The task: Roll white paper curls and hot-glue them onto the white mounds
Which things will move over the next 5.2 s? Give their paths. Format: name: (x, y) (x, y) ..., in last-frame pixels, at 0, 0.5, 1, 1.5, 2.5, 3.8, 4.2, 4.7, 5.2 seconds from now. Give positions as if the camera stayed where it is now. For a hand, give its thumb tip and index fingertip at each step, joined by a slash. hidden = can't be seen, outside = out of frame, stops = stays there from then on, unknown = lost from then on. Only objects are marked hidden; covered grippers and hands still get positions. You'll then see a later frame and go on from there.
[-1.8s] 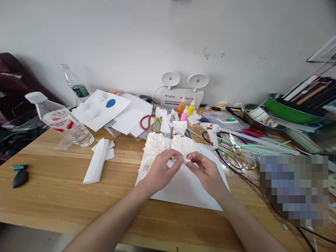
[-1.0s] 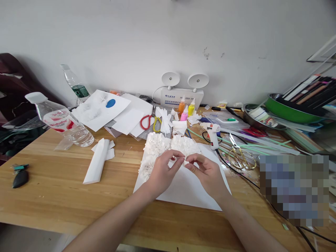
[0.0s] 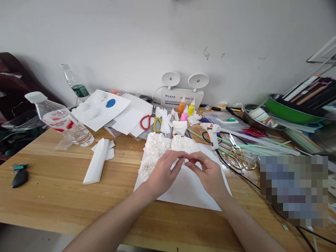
left hand: (182, 160)/(188, 157) (184, 159)/(188, 159) (182, 158)/(185, 157) (184, 161)/(187, 160) (188, 163)/(189, 161) (188, 162)/(188, 160) (192, 169)/(195, 156) (191, 169)/(194, 159) (191, 170)/(194, 161)
right hand: (187, 163)/(187, 160) (188, 161)/(187, 158) (188, 162)/(188, 162) (189, 161)/(189, 161) (190, 161)/(195, 159) (191, 162)/(190, 159) stops

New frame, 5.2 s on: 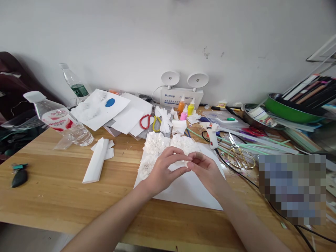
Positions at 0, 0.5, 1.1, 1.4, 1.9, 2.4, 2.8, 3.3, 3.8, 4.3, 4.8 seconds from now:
small white paper curl: (188, 163) (189, 159) (191, 160) (191, 161) (189, 161) (185, 160) (181, 156) (180, 156) (192, 165) (195, 167) (195, 168)
white hot glue gun: (212, 131) (212, 131) (212, 131) (212, 131) (212, 131) (212, 131) (211, 129) (234, 134) (230, 152) (228, 155) (229, 156)
left hand: (190, 169)/(193, 160) (190, 166)/(189, 156) (189, 166)/(189, 162) (189, 165)/(189, 162) (190, 166)/(190, 162) (185, 162)/(184, 164) (181, 158)/(180, 159) (180, 158)/(180, 157) (191, 168)/(192, 164) (193, 173)/(196, 167) (194, 174)/(196, 169)
right hand: (189, 163)/(189, 159) (191, 161)/(191, 155) (192, 163)/(193, 159) (193, 163)/(194, 161) (191, 164)/(191, 162) (215, 140)/(216, 138) (206, 132)/(211, 134) (218, 142)/(217, 143) (196, 167)/(196, 159) (197, 167)/(197, 160) (196, 166)/(194, 165)

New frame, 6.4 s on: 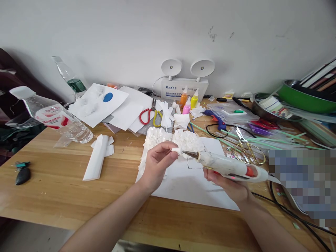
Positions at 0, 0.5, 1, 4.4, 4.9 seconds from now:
small white paper curl: (177, 150) (176, 150) (177, 151) (167, 140) (162, 138)
white hot glue gun: hidden (225, 166) (227, 165) (224, 155) (218, 124)
left hand: (176, 153)/(178, 152) (176, 153)/(177, 152) (177, 152)/(178, 153) (169, 147)/(169, 146) (164, 144)/(164, 143)

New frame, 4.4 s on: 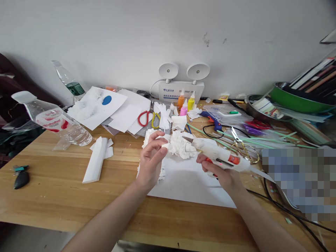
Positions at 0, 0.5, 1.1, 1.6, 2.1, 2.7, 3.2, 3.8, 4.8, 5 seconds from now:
small white paper curl: (165, 141) (159, 140) (141, 130) (138, 165) (145, 164) (146, 164) (146, 163) (144, 168) (144, 166) (146, 165)
white hot glue gun: (218, 154) (214, 125) stops
left hand: (166, 148)/(167, 147) (161, 145)/(162, 144) (140, 133)/(142, 131) (137, 167)/(140, 166) (139, 165)/(144, 166) (140, 163)/(147, 167) (140, 162)/(148, 167) (144, 169)/(144, 167) (144, 165)/(145, 166) (147, 164)/(147, 164)
right hand: (203, 160)/(202, 164) (206, 129)/(208, 129) (211, 133)/(219, 129) (227, 138)/(239, 131) (230, 138)/(238, 131) (232, 138)/(238, 132) (233, 137)/(238, 132) (230, 138)/(235, 131) stops

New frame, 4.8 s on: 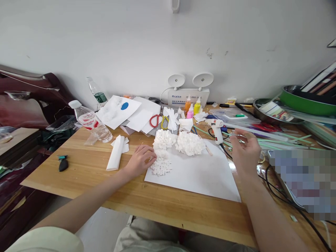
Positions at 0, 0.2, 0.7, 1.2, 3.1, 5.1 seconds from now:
left hand: (155, 157)/(155, 158) (157, 157)/(157, 157) (157, 157)/(155, 157) (154, 159)/(152, 159) (155, 162)/(157, 151) (167, 146)/(165, 149)

